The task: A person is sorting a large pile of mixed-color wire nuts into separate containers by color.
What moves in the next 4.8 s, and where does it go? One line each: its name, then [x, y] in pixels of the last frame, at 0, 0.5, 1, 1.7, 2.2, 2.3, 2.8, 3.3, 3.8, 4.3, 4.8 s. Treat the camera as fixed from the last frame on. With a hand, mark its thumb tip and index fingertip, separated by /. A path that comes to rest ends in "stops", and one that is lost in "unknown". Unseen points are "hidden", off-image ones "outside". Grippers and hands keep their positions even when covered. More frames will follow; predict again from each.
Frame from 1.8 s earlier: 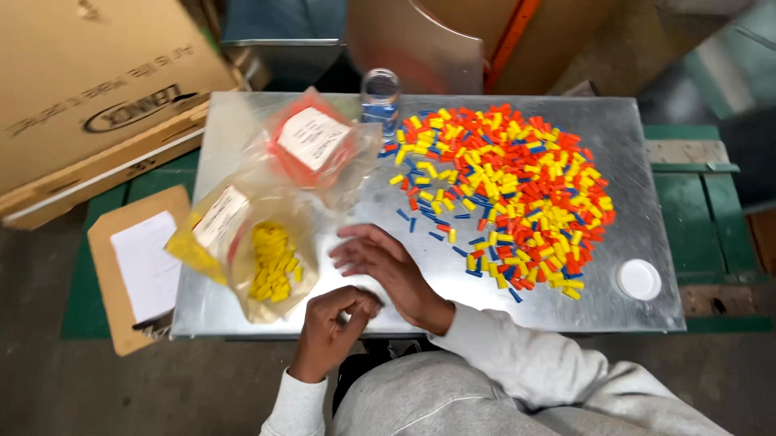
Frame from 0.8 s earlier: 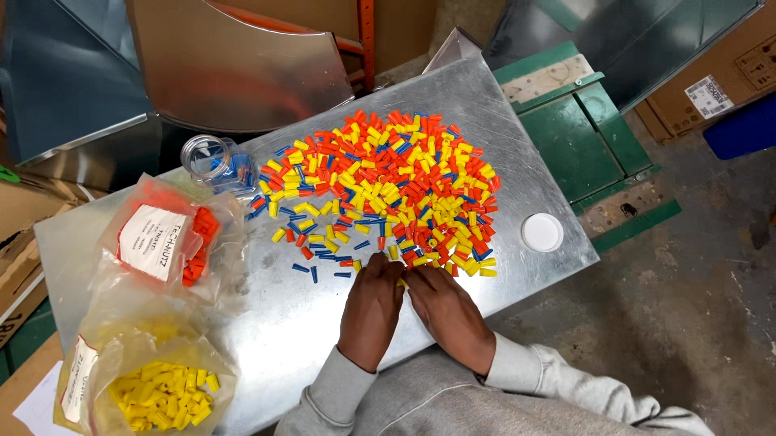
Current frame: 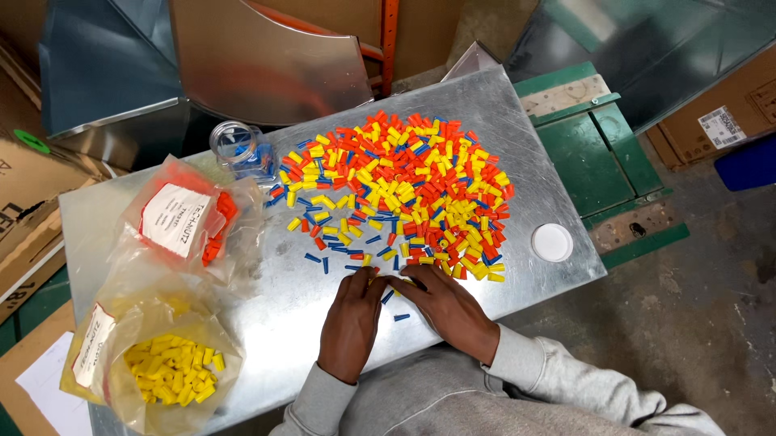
handful of yellow wire nuts: hidden [400, 277] [386, 279] [365, 281] [423, 270] [415, 275] [323, 338] hidden hidden hidden hidden
left hand: [379, 298]/[385, 277] [360, 293]/[362, 286] [350, 296]/[350, 291] [353, 290]/[349, 273] [385, 294]/[391, 278] [371, 290]/[374, 278] [320, 362]/[317, 353] outside/[300, 426] [365, 351]/[363, 351] [375, 304]/[375, 292] [374, 275]/[375, 258]
right hand: [411, 295]/[391, 277] [407, 291]/[395, 287] [401, 290]/[382, 284] [365, 264]/[342, 266] [426, 250]/[410, 251] [417, 255]/[401, 257] [314, 318]/[304, 328] [120, 321]/[81, 367] [381, 311]/[370, 307] [409, 307]/[405, 283] [409, 288]/[402, 271]

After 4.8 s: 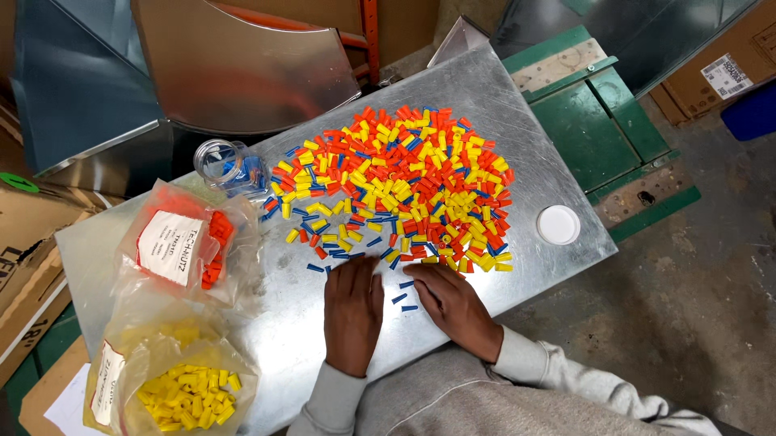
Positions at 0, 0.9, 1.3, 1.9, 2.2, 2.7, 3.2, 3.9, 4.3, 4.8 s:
handful of yellow wire nuts: hidden [384, 257] [408, 255] [404, 259] [404, 257] [403, 256] [407, 262] [401, 266] [398, 261] [394, 261]
left hand: [376, 277]/[376, 259] [343, 254]/[333, 238] [363, 242]/[355, 230] [360, 246]/[365, 234] [360, 240]/[360, 220] [359, 235]/[365, 224] [366, 254]/[367, 238] [343, 216]/[338, 192] [338, 219]/[343, 203] [348, 230]/[344, 208]
right hand: [413, 285]/[405, 269] [384, 266]/[373, 254] [415, 237]/[398, 236] [405, 241]/[392, 240] [405, 241]/[393, 238] [403, 238]/[387, 234] [413, 242]/[392, 242] [405, 246]/[387, 249] [404, 243]/[387, 245] [398, 242]/[381, 244]

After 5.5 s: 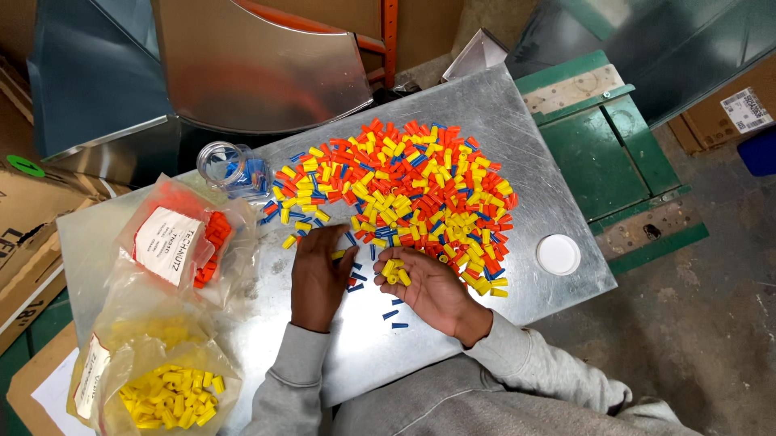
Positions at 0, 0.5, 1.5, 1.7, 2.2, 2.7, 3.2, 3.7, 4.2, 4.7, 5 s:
handful of yellow wire nuts: [395, 272] [391, 276] [380, 281] [377, 280] [369, 274] [336, 300] [145, 410] hidden hidden hidden hidden
yellow wire nut: [290, 241] [290, 241] [294, 250] [292, 258] hidden hidden hidden hidden hidden hidden hidden
left hand: [352, 246]/[346, 225] [338, 264]/[341, 240] [296, 250]/[297, 239] [295, 262]/[292, 250] [323, 243]/[319, 227] [333, 316]/[327, 293] outside [250, 370]/[248, 357] [356, 285]/[356, 267] [401, 227]/[394, 195] [421, 251]/[418, 224]
right hand: [403, 253]/[383, 251] [396, 253]/[379, 255] [385, 258]/[368, 260] [383, 257]/[368, 258] [375, 252]/[355, 250] [339, 278]/[322, 281] [147, 360]/[119, 392] [258, 335]/[248, 342] [427, 296]/[425, 279] [458, 268]/[484, 230] [464, 270]/[472, 241]

